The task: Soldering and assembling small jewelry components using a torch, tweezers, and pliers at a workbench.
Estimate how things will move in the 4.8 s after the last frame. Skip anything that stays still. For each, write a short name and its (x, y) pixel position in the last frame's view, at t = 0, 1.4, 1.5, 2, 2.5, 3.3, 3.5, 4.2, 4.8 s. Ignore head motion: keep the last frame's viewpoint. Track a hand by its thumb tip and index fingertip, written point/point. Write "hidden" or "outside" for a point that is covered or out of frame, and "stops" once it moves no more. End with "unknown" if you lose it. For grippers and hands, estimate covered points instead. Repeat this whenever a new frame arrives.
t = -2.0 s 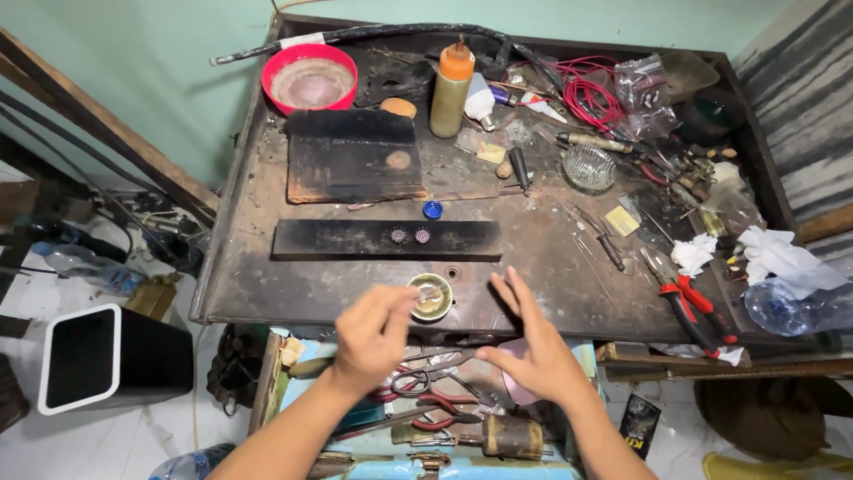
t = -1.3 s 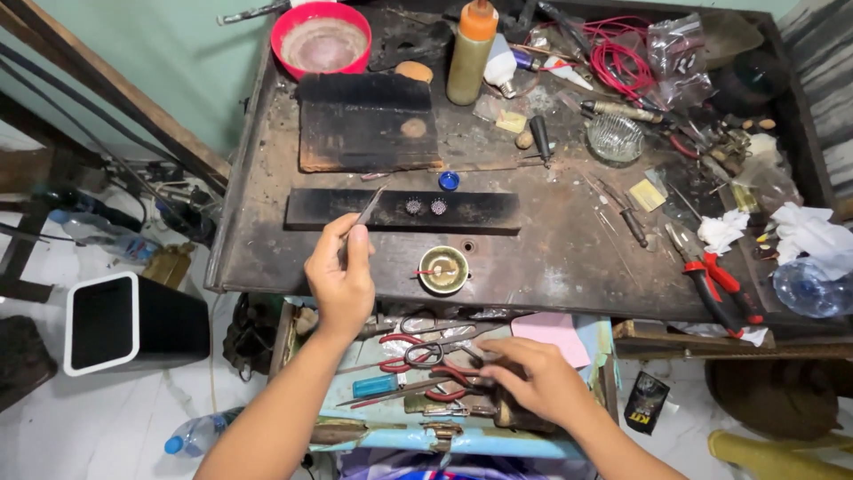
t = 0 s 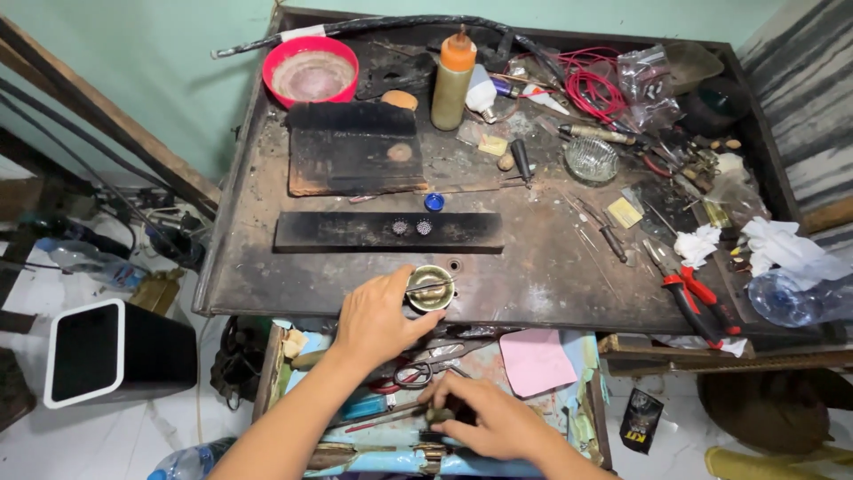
small round metal cup: (431, 289) (545, 260) (554, 245) (554, 222) stops
steel tweezers: (424, 287) (398, 277) (400, 277) (399, 274) (399, 275) (397, 278) (399, 275) (423, 283) (431, 288)
small olive-green block: (439, 416) hidden hidden hidden (499, 262) (447, 298) (418, 347) (444, 391) (450, 386)
left hand: (439, 313)/(412, 272) (408, 286)/(402, 280) (408, 286)/(402, 281) (409, 285)/(403, 280) (411, 285)/(404, 279) (402, 284)/(402, 277) (401, 283)/(401, 274) (411, 289)/(416, 279) (414, 292)/(421, 284)
right hand: (437, 423)/(443, 412) (539, 292)/(562, 236) (546, 274)/(572, 221) (555, 247)/(570, 216) (505, 272)/(505, 266) (467, 314)/(451, 306) (439, 358)/(431, 352) (454, 398)/(437, 383) (455, 390)/(437, 380)

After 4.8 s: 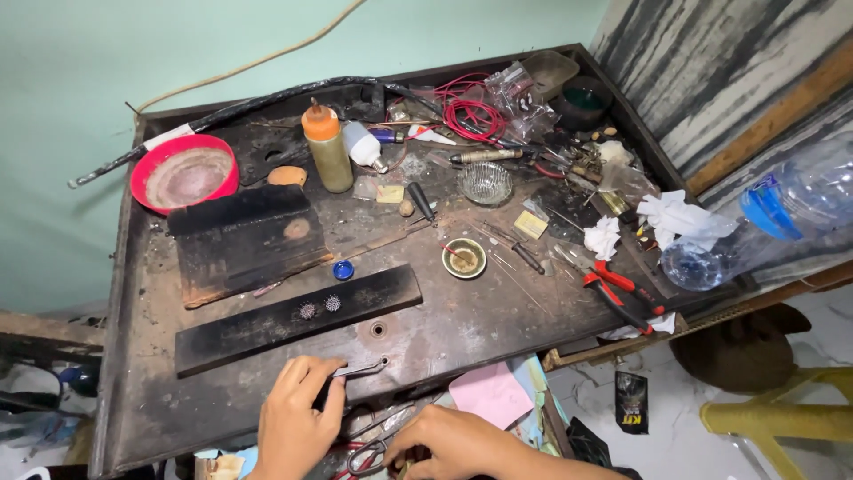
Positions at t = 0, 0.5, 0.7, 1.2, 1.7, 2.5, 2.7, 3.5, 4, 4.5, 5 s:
steel tweezers: (349, 372) (334, 369) (330, 371) (308, 377) stops
ribbed glass dish: (485, 183) (485, 183) (485, 183) (485, 183) (485, 183) (485, 183) (485, 183) (509, 183) (535, 176) (516, 180) (516, 180)
thin metal wire: hidden hidden hidden (525, 287) (451, 363) (355, 370) (352, 365) (350, 369) (347, 371) (345, 373) (370, 375)
small dark metal rod tool: hidden hidden hidden hidden hidden hidden hidden (469, 170) (467, 167) (439, 328) (420, 353)
left hand: (337, 378)/(344, 367) (317, 381)/(322, 367) (316, 375)/(315, 366) (376, 402)/(378, 394) (397, 420)/(392, 392) (353, 382)/(356, 383) (345, 375)/(348, 377) (351, 383)/(352, 382) (344, 381)/(345, 380) (334, 383)/(342, 386) (356, 392)/(358, 398)
right hand: (405, 472)/(384, 467) (426, 390)/(417, 376) (512, 311)/(512, 294) (545, 301)/(547, 284) (487, 365)/(485, 350) (478, 274)/(489, 242) (488, 214)/(521, 166) (490, 181)/(500, 154) (499, 173)/(487, 169) (443, 286)/(437, 282) (412, 369)/(408, 342)

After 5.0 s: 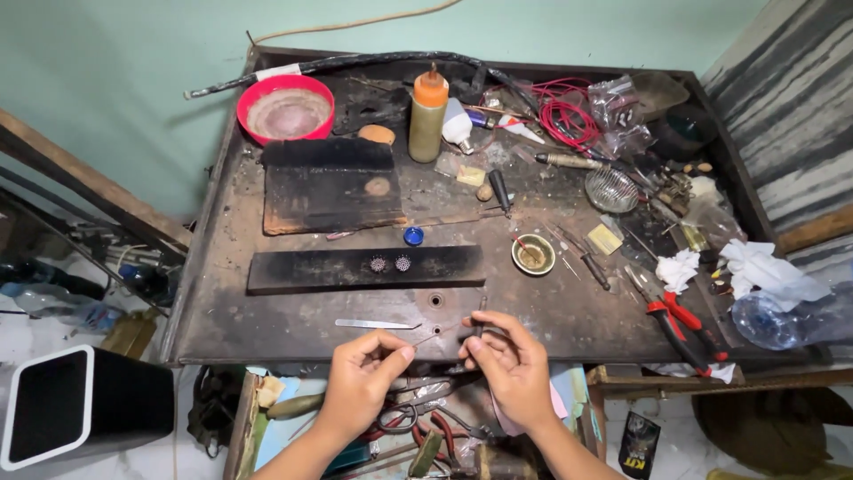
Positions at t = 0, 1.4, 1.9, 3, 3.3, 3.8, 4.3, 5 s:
small dark metal rod tool: (482, 331) (478, 336) (442, 348) (440, 349) (441, 348) (442, 350) (444, 352) (451, 368)
left hand: (410, 351)/(410, 357) (420, 353)/(428, 346) (430, 357)/(438, 353) (431, 358)/(438, 354) (433, 358)/(440, 354) (434, 360)/(441, 358) (436, 363)/(443, 358) (445, 377)/(446, 373)
right hand: (471, 344)/(472, 317) (487, 334)/(493, 316) (444, 364)/(440, 329) (446, 361)/(441, 359) (450, 358)/(450, 357) (453, 357)/(457, 362) (451, 357)/(467, 373) (465, 370)/(489, 387)

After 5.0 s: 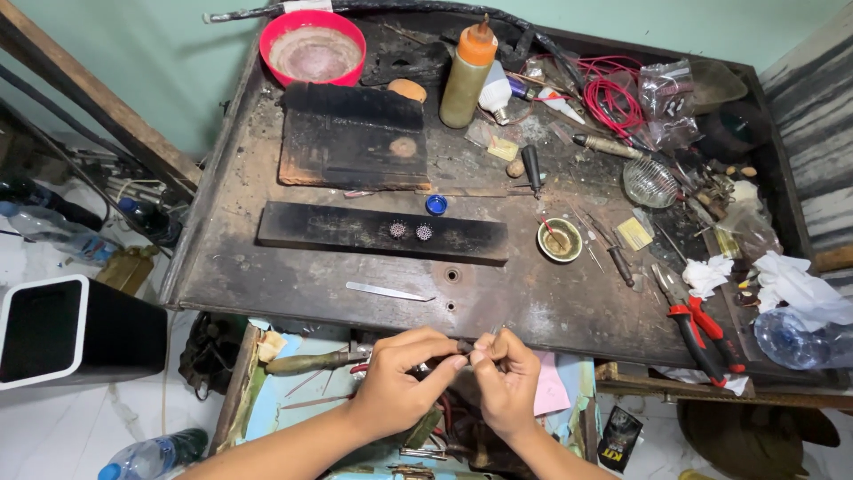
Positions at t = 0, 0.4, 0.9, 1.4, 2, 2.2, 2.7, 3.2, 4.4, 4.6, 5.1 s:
small dark metal rod tool: (467, 348) (468, 361) (473, 384) (455, 359) (453, 340) (454, 336) (454, 341) (457, 339) (458, 333) stops
left hand: (461, 357)/(461, 353) (458, 364)/(464, 360) (471, 386)/(476, 380) (457, 364)/(458, 354) (455, 351)/(456, 341) (451, 347)/(459, 338) (453, 345)/(449, 343) (454, 347)/(451, 340) (451, 344)/(447, 327) (449, 346)/(444, 327) (450, 347)/(450, 322)
right hand: (478, 352)/(501, 371) (480, 364)/(506, 380) (478, 384)/(507, 385) (467, 369)/(472, 365) (464, 352)/(462, 337) (466, 350)/(463, 332) (465, 353)/(455, 339) (470, 350)/(460, 337) (471, 347)/(458, 333) stops

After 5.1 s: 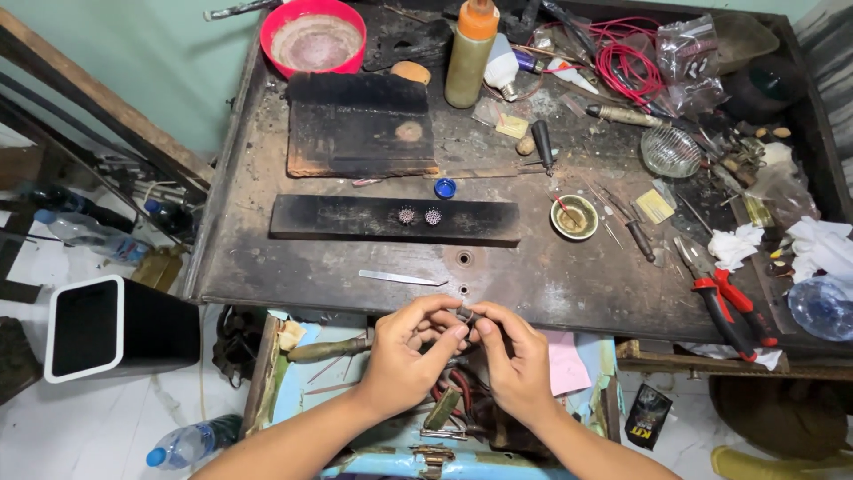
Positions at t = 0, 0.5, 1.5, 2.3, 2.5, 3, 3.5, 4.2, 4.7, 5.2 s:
thin metal wire: hidden hidden hidden hidden hidden hidden (499, 274) (493, 298) (477, 287) (484, 283)
small dark metal rod tool: (465, 316) (466, 316) (466, 311) (468, 322) (471, 325) (469, 335) hidden hidden hidden hidden
left hand: (461, 330)/(461, 306) (462, 331)/(462, 307) (457, 323)/(448, 296) (462, 331)/(458, 299) (463, 332)/(462, 302) (460, 338)/(464, 301) (461, 326)/(454, 298) (467, 334)/(440, 291) (468, 409)/(470, 395) (460, 370)/(468, 377)
right hand: (483, 323)/(470, 311) (482, 322)/(468, 315) (472, 331)/(471, 298) (474, 327)/(464, 313) (474, 332)/(472, 322) (483, 339)/(475, 334) (529, 275)/(524, 266) (515, 292)/(515, 284) (492, 261)/(484, 246) (510, 265)/(510, 247)

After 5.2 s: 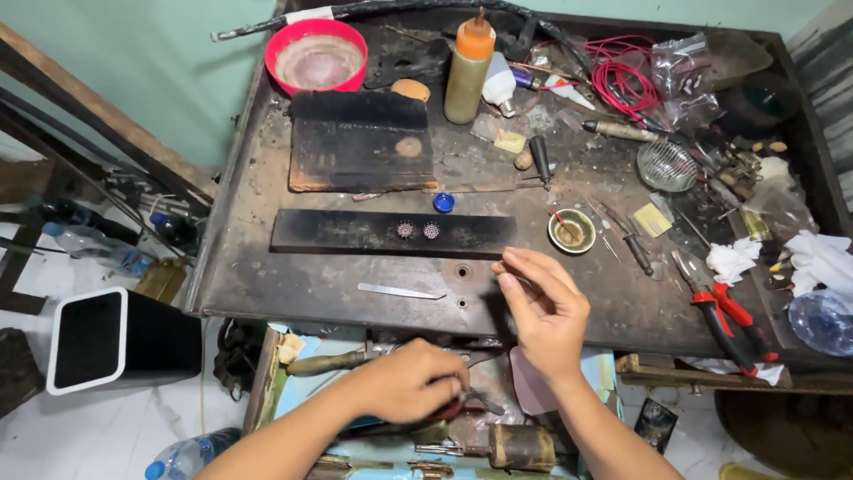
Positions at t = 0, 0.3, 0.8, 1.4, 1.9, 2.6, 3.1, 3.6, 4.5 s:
small red-handled pliers: (450, 389) (432, 341) (444, 341) (442, 365) (426, 352) (434, 355) stops
dark metal scissors: hidden (417, 390) (417, 390) hidden hidden hidden (422, 384) (424, 390) (435, 388)
left hand: (456, 383)/(464, 390) (446, 332)/(460, 322) (448, 331)/(464, 320) (439, 380)/(459, 374) (462, 403)/(470, 400) (450, 367)/(451, 358) (415, 368)/(411, 367) (389, 399)/(390, 392) (402, 416)/(386, 407)
right hand: (504, 278)/(504, 260) (504, 278)/(502, 271) (485, 293)/(481, 292) (488, 284)/(486, 286) (488, 286)/(485, 289) (488, 282)/(486, 282) (488, 282)/(486, 281) (485, 287)/(484, 285) (490, 288)/(492, 289)

